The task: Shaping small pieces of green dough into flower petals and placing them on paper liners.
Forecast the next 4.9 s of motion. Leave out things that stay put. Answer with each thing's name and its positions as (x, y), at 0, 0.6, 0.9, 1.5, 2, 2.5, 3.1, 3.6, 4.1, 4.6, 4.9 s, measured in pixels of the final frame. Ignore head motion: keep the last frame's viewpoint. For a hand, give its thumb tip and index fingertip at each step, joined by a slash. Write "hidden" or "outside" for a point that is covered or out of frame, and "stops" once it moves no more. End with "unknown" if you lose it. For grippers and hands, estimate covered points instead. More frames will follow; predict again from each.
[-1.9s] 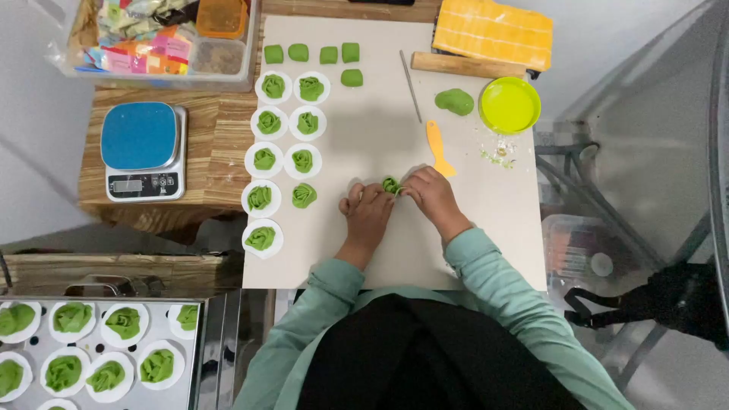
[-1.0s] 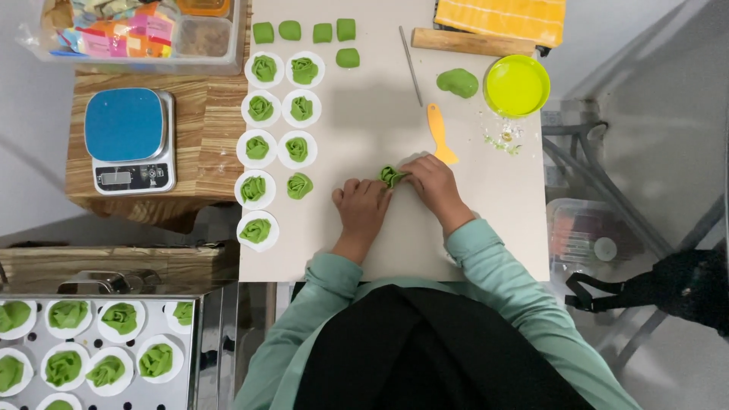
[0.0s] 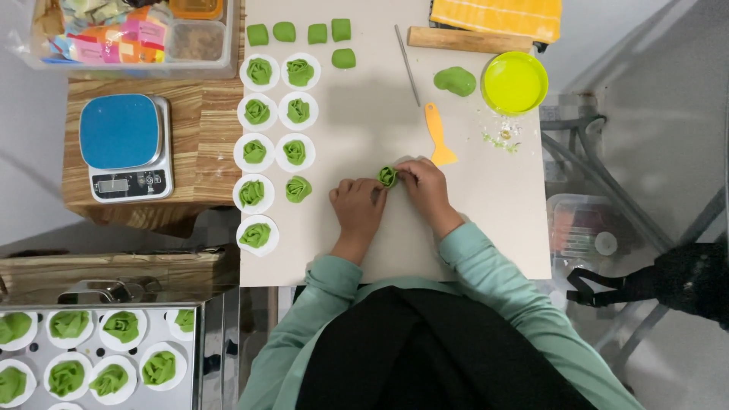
orange plastic scraper: (437, 136) (437, 136) (437, 136) (437, 136) (437, 136) (437, 135) (431, 149) (429, 144) (414, 150) (401, 157) (400, 162)
left hand: (384, 188)/(379, 188) (379, 191)/(371, 178) (382, 189)/(378, 183) (382, 189)/(378, 178) (378, 190)/(376, 176) (363, 177)/(371, 185) (391, 191)/(368, 179) (386, 191)/(375, 174) stops
right hand: (402, 170)/(396, 168) (410, 174)/(400, 168) (411, 175)/(399, 173) (411, 176)/(399, 175) (411, 176)/(399, 178) (429, 160)/(423, 148) (435, 156)/(434, 139) (428, 148)/(429, 142) (410, 155)/(414, 153) (397, 168)/(399, 163) (397, 172)/(396, 167)

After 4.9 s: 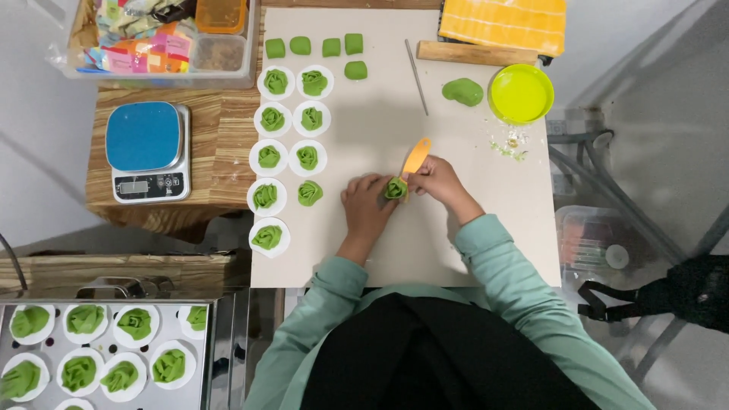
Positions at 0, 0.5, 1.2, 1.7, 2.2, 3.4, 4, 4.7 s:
green dough rose: (395, 189) (321, 226) (309, 221) stops
orange plastic scraper: (410, 169) (414, 164) (422, 167) (455, 153) (458, 158) stops
small green dough piece: (355, 71) (355, 71) (355, 71) (355, 71) (355, 71) (378, 129) (405, 183) (397, 196)
left hand: (399, 197)/(391, 177) (325, 233)/(313, 217) (340, 228)/(334, 219) (368, 199)/(368, 214) (348, 187)/(356, 188) (353, 178)/(359, 178) (408, 183)/(408, 179) (406, 195)/(406, 195)
right hand: (407, 178)/(406, 173) (406, 169)/(408, 166) (417, 171)/(421, 171) (458, 160)/(462, 140) (354, 94)/(368, 63) (374, 132)/(379, 119) (397, 199)/(407, 170) (392, 204)/(394, 185)

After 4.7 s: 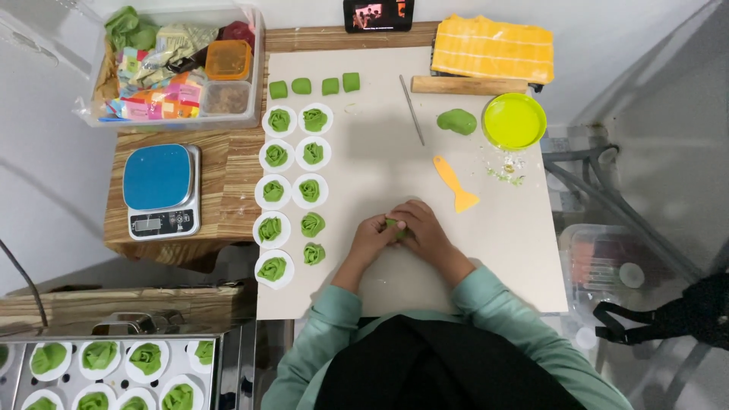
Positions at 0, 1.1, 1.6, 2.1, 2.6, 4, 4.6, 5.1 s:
small green dough piece: (395, 225) (392, 223) (394, 224) (396, 226) (396, 227) (426, 228) (434, 220) (480, 213)
left hand: (403, 224)/(403, 224) (396, 220)/(397, 216) (400, 226)/(386, 218) (407, 234)/(393, 216) (398, 229)/(392, 224) (372, 225)/(379, 219) stops
right hand: (390, 234)/(391, 215) (392, 232)/(395, 213) (396, 223)/(401, 219) (403, 225)/(404, 224) (395, 231)/(399, 223) (409, 218)/(422, 234) (415, 209)/(420, 225) (489, 189)/(488, 206)

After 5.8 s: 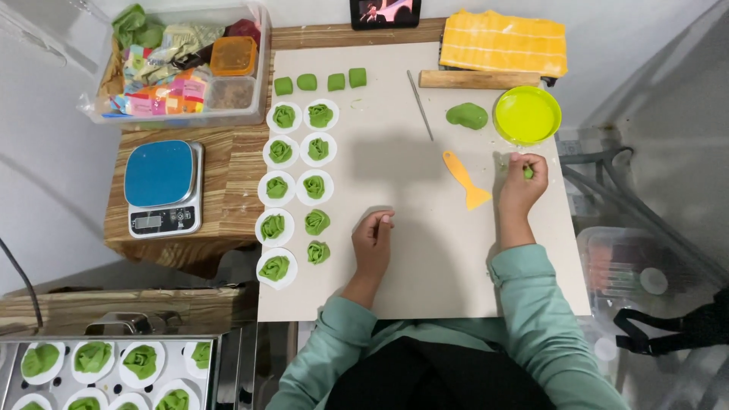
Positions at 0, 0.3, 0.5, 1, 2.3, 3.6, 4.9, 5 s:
right hand: (515, 155)/(519, 162) (523, 159)/(512, 175) (532, 161)/(522, 166) (532, 158)/(504, 183) (546, 158)/(514, 179) (523, 161)/(509, 178) (532, 161)/(509, 181) (519, 160)/(505, 180)

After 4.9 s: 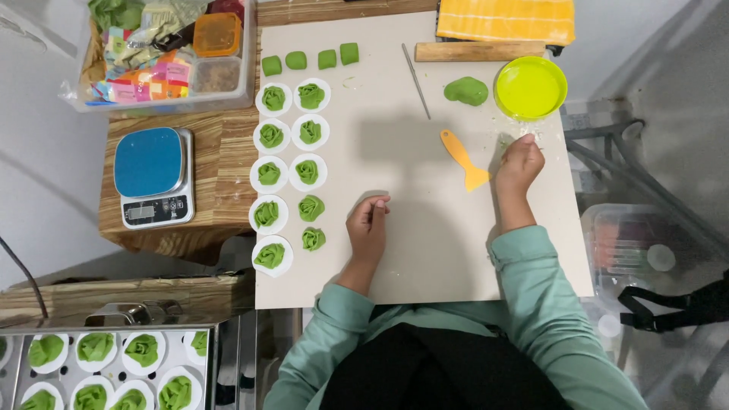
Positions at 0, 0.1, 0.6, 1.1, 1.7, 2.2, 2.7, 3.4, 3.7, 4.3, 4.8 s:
right hand: (532, 136)/(508, 158) (519, 135)/(504, 157) (510, 138)/(509, 147) (518, 139)/(511, 143) (513, 135)/(507, 139) (516, 134)/(507, 152) (521, 136)/(497, 157) (500, 137)/(499, 145) (518, 138)/(503, 167) (498, 135)/(512, 146) (508, 138)/(503, 146)

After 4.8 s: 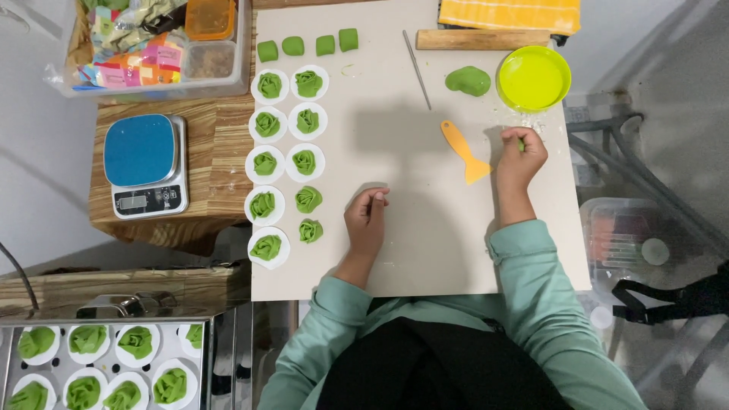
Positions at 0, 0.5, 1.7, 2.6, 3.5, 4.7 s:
small green dough piece: (521, 146) (527, 133) (521, 148) (531, 143) (529, 137) hidden
right hand: (509, 129)/(504, 137) (524, 128)/(533, 126) (503, 125)/(506, 147) (528, 122)/(522, 136) (525, 125)/(538, 124) (524, 130)/(510, 153)

